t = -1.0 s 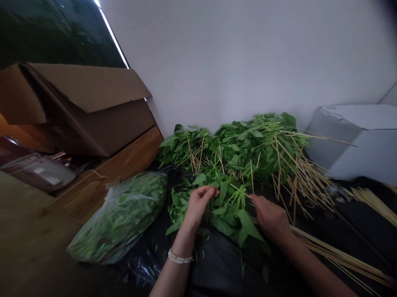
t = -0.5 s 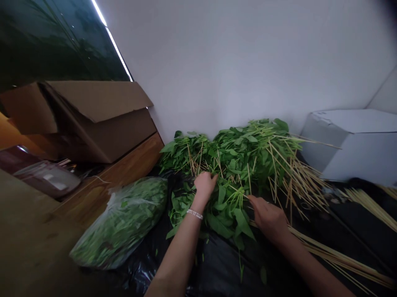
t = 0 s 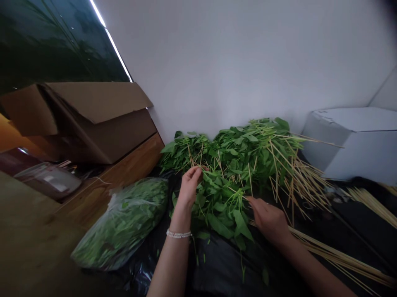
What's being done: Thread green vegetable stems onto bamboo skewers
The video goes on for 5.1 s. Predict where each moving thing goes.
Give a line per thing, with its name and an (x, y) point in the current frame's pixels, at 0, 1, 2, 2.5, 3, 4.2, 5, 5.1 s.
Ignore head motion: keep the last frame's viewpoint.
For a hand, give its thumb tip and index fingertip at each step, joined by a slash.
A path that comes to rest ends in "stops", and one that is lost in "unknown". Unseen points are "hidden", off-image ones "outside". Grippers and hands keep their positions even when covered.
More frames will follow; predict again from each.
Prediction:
bamboo skewer loaded with greens: (243, 197) (236, 203) (236, 204) (236, 204) (237, 202) (259, 187) stops
leafy green stem: (210, 179) (223, 205) (224, 205) (225, 206) (226, 206) hidden hidden hidden
leafy green stem: hidden hidden hidden hidden hidden (202, 198) (216, 187) (216, 187)
left hand: (202, 169)/(206, 168) (220, 196)/(219, 194) (221, 198)/(219, 196) (222, 199)/(220, 198) (211, 193)/(215, 194) (200, 191)/(199, 196) (212, 183)/(213, 181) (213, 182)/(212, 181)
right hand: (254, 205)/(247, 198) (248, 210)/(240, 204) (248, 211)/(239, 204) (248, 212)/(239, 204) (250, 210)/(240, 203) (267, 196)/(262, 189) stops

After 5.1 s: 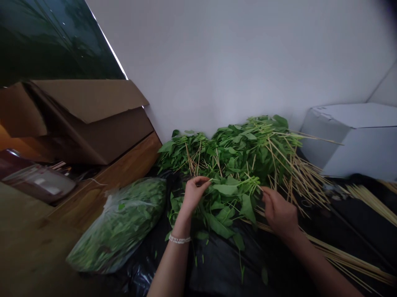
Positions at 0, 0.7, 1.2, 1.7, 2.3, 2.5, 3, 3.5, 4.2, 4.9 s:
bamboo skewer loaded with greens: (258, 186) (247, 193) (240, 198) (235, 201) (234, 201) (234, 201) (235, 202) (235, 205) (235, 203) (256, 188)
leafy green stem: (215, 186) (212, 192) (211, 195) (220, 202) (220, 204) (220, 204) (221, 205) (221, 207) (223, 206) hidden
left hand: (211, 182)/(210, 181) (207, 186)/(203, 185) (206, 188)/(202, 185) (219, 193)/(219, 189) (220, 196)/(218, 193) (221, 197)/(219, 194) (223, 199)/(220, 196) (225, 201)/(221, 198) (223, 200)/(221, 196) (209, 201)/(208, 201)
right hand: (265, 196)/(260, 188) (255, 203)/(248, 195) (249, 207)/(242, 200) (246, 209)/(238, 203) (247, 210)/(238, 203) (247, 211)/(237, 203) (247, 210)/(238, 204) (245, 211)/(237, 208) (246, 210)/(238, 206) (264, 197)/(259, 190)

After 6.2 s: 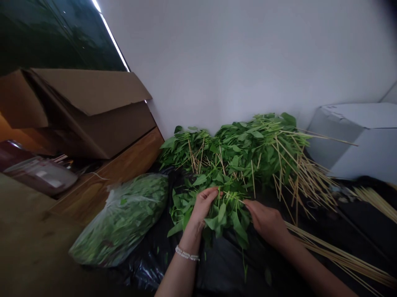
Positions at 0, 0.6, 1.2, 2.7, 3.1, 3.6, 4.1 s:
bamboo skewer loaded with greens: (239, 200) (239, 201) (238, 202) (228, 194) (241, 174) (239, 180) (213, 180)
left hand: (218, 191)/(219, 189) (221, 194)/(220, 191) (224, 196)/(222, 194) (205, 187)/(208, 185) (204, 188)/(213, 188) (244, 198)/(246, 195) (223, 184)/(224, 186)
right hand: (249, 208)/(242, 203) (249, 209)/(241, 204) (249, 210)/(240, 205) (253, 205)/(246, 199) (261, 199)/(256, 197) (254, 204)/(249, 200) (243, 212)/(238, 200)

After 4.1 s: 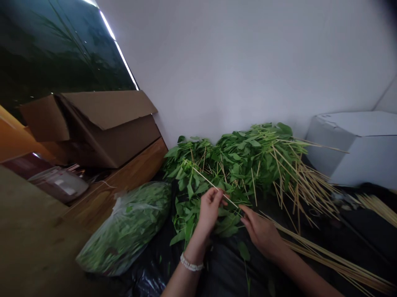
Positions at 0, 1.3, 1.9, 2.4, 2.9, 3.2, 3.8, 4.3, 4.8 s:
bamboo skewer loaded with greens: (215, 187) (191, 152) hidden hidden hidden hidden hidden hidden hidden
thin bamboo skewer: hidden hidden hidden hidden hidden (284, 226) (287, 225) (296, 231) (292, 227)
green stem with a long leaf: hidden hidden hidden hidden hidden (239, 213) (227, 205) (215, 197) (224, 206)
left hand: (224, 191)/(225, 193) (197, 159)/(194, 158) (221, 189)/(223, 189) (235, 203)/(237, 203) (242, 213)/(243, 212) (244, 221)/(246, 219) (228, 194)/(230, 189) (201, 179)/(201, 178) (225, 194)/(226, 192)
right hand: (244, 219)/(239, 207) (247, 219)/(238, 211) (256, 212)/(248, 204) (265, 209)/(265, 212) (265, 214)/(265, 220) (263, 215)/(261, 219) (257, 209)/(253, 209) (254, 214)/(250, 211) (253, 217)/(244, 209)

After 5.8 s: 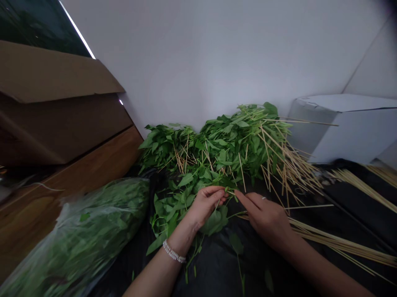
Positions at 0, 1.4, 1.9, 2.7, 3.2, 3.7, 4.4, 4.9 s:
thin bamboo skewer: (283, 208) (281, 209) (290, 202) (285, 204) (291, 196) (296, 194) (272, 211) (272, 212)
green stem with a long leaf: (225, 206) (224, 207) (236, 196) (233, 194) (241, 180) (280, 190) (220, 211) (222, 210)
left hand: (226, 192)/(226, 189) (226, 192)/(224, 190) (231, 202)/(240, 199) (228, 203)/(232, 203) (220, 187)/(217, 186) (227, 202)/(227, 198) (222, 188)/(223, 185) (222, 188)/(223, 186)
right hand: (251, 204)/(236, 192) (246, 205)/(235, 197) (258, 187)/(253, 180) (255, 189)/(249, 182) (271, 180)/(266, 172) (280, 176)/(274, 170) (247, 202)/(236, 194) (246, 201)/(237, 194)

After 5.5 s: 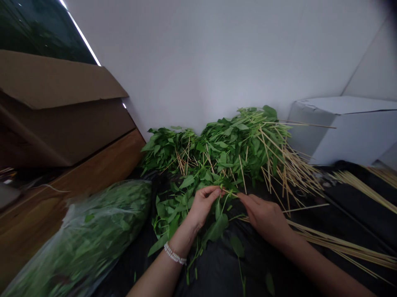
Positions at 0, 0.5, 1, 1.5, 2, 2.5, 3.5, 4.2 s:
thin bamboo skewer: (273, 214) (272, 215) (272, 217) (271, 218) (268, 217) (267, 218) (270, 217) (298, 196)
green stem with a long leaf: (223, 211) (223, 212) (222, 214) (222, 215) (218, 213) (217, 216) (221, 218) (248, 185)
leafy green stem: (218, 204) (218, 205) (218, 206) (218, 208) (214, 207) (214, 209) (219, 210) (250, 170)
left hand: (223, 190)/(224, 190) (225, 192)/(225, 190) (227, 195)/(224, 194) (231, 200)/(228, 196) (223, 192)/(221, 194) (227, 194)/(225, 189) (227, 193)/(227, 193) (225, 203)/(230, 195)
right hand: (247, 203)/(237, 195) (248, 206)/(236, 197) (245, 206)/(235, 201) (243, 207)/(234, 202) (244, 207)/(235, 204) (242, 207)/(234, 205) (243, 203)/(235, 201) (280, 177)/(274, 174)

